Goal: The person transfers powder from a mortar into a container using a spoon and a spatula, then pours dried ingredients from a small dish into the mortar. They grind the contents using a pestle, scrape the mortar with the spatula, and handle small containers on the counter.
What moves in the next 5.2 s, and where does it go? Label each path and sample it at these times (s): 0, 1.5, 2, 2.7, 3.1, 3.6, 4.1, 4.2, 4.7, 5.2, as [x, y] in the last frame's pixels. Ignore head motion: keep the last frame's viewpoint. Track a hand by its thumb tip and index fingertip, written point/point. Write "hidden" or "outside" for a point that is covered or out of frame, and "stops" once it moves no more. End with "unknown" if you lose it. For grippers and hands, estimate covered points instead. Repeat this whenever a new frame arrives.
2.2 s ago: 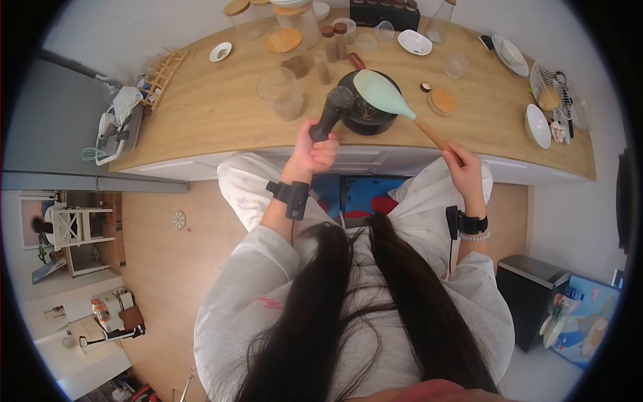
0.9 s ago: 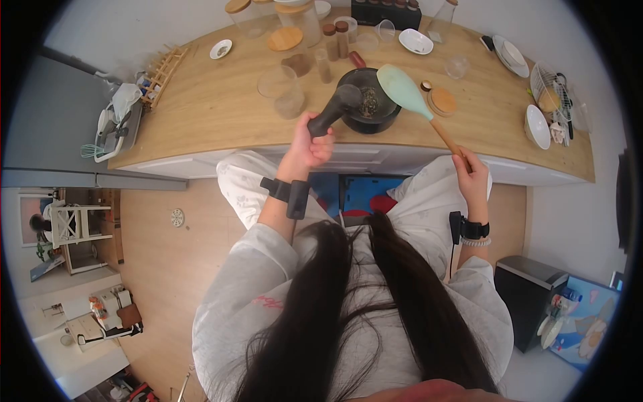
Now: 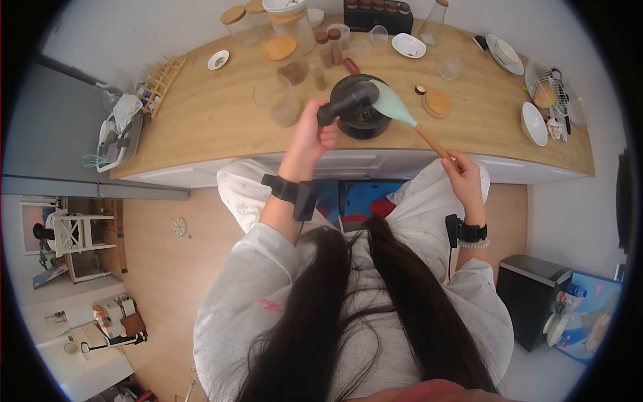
black stone pestle: [347, 104] [407, 42] [409, 43] [404, 47] stops
mint silicone spoon with wooden handle: [415, 126] [490, 83] [489, 82] [483, 79] [479, 78] [478, 78] [505, 81] [501, 74] [480, 74] [406, 86]
left hand: [322, 97]/[333, 118] [414, 42]/[410, 49] [411, 52]/[407, 53] [355, 31]/[358, 32] [338, 72]/[337, 67] [334, 86]/[338, 78] [334, 85]/[339, 79] [335, 82]/[338, 76] [336, 72]/[336, 79] [335, 71]/[337, 83]
right hand: [444, 161]/[447, 154] [470, 110]/[471, 117] [468, 111]/[469, 117] [466, 111]/[467, 116] [464, 111]/[465, 116] [466, 112]/[470, 110] [473, 115]/[481, 100] [486, 116]/[487, 100] [529, 115]/[515, 101] [418, 72]/[419, 79]

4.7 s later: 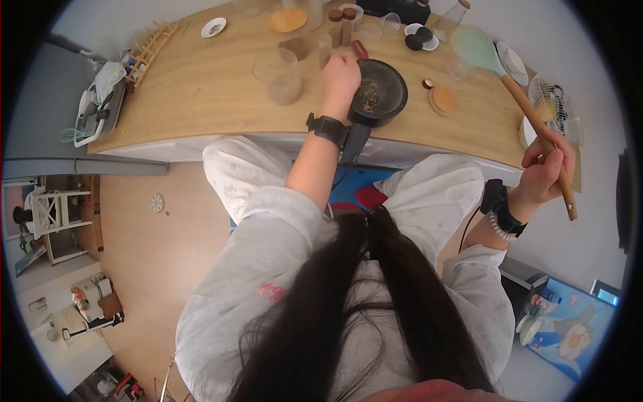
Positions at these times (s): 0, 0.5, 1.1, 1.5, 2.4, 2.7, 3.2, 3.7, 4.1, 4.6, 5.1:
mint silicone spoon with wooden handle: [517, 94] [443, 87] [424, 87] [421, 69] [422, 67] [415, 57] [399, 44] [420, 41] [389, 37] [381, 37] [387, 38]
right hand: [556, 147]/[544, 128] [460, 77]/[458, 83] [440, 82]/[440, 91] [457, 43]/[455, 61] [471, 53]/[464, 66] [468, 32]/[457, 47] [433, 2]/[432, 17] outside/[455, 21] outside/[388, 0] outside outside

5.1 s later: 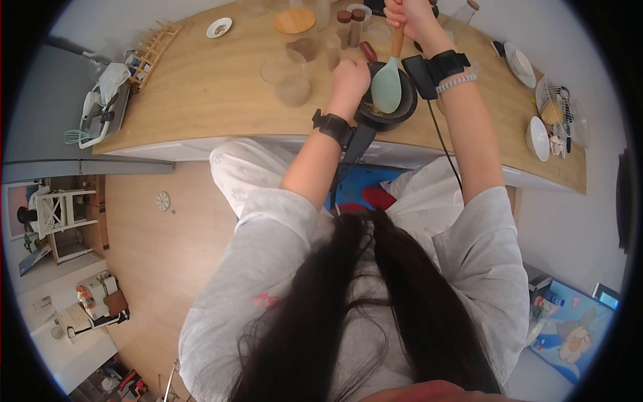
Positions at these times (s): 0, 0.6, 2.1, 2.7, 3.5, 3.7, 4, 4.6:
mint silicone spoon with wooden handle: [398, 42] [438, 72] [434, 109] [444, 80] [438, 85] [456, 94] [440, 97] [438, 93]
right hand: outside/[405, 1] [455, 34]/[454, 58] [457, 119]/[453, 127] [484, 63]/[480, 82] [485, 73]/[478, 90] [503, 88]/[493, 103] [471, 87]/[468, 103] [488, 88]/[478, 100]

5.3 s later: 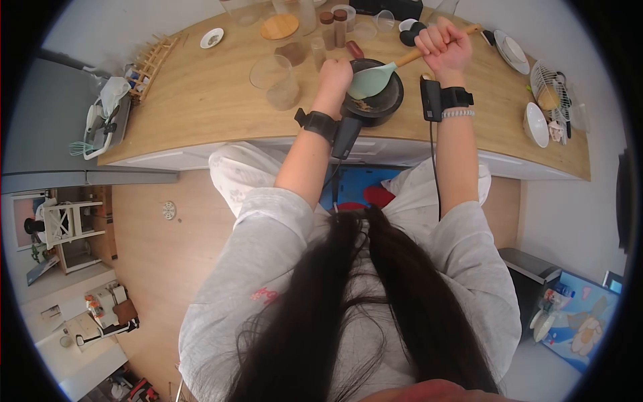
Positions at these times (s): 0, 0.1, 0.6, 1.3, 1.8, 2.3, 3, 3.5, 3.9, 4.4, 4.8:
mint silicone spoon with wooden handle: [410, 56] [409, 55] [435, 76] [393, 100] [399, 96] [412, 100] [431, 106] [402, 92] [413, 89] [402, 101] [422, 93]
right hand: [453, 26]/[451, 42] [451, 23]/[449, 39] [486, 67]/[480, 81] [396, 115]/[408, 119] [416, 109]/[418, 114] unknown

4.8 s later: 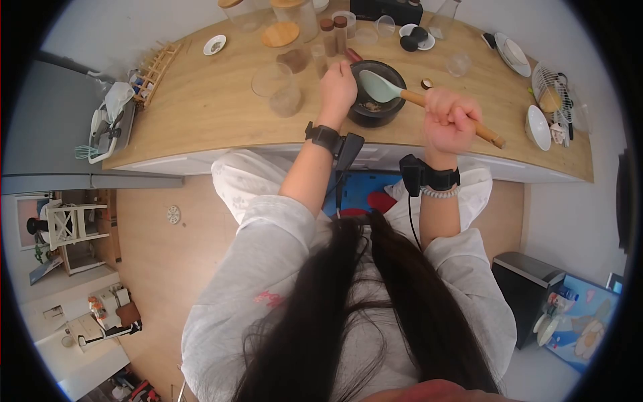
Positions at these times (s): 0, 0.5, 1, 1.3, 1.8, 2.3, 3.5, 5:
mint silicone spoon with wooden handle: [421, 100] [422, 104] [422, 89] [420, 83] [423, 112] [406, 105] [400, 56] [378, 48]
left hand: [345, 61]/[345, 71] [355, 61]/[354, 69] [360, 59]/[359, 65] stops
right hand: [453, 114]/[452, 119] [445, 116]/[445, 123] [462, 89]/[459, 97] [464, 74]/[461, 84] [451, 129]/[449, 134] [429, 117]/[433, 122] [438, 29]/[438, 38] [366, 56]/[386, 48]

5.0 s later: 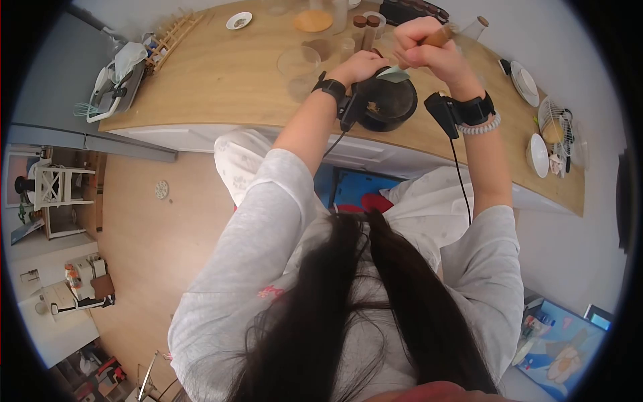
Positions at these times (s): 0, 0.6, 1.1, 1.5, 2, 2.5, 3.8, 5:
mint silicone spoon with wooden handle: [422, 50] [433, 69] [428, 55] [429, 64] [435, 66] [437, 52] [421, 53] [414, 51]
right hand: [411, 55]/[429, 52] [453, 55]/[464, 63] [445, 38]/[455, 47] [445, 40]/[456, 51] [463, 38]/[470, 52] [463, 19]/[468, 40] [424, 12]/[435, 28] [415, 6]/[426, 23]

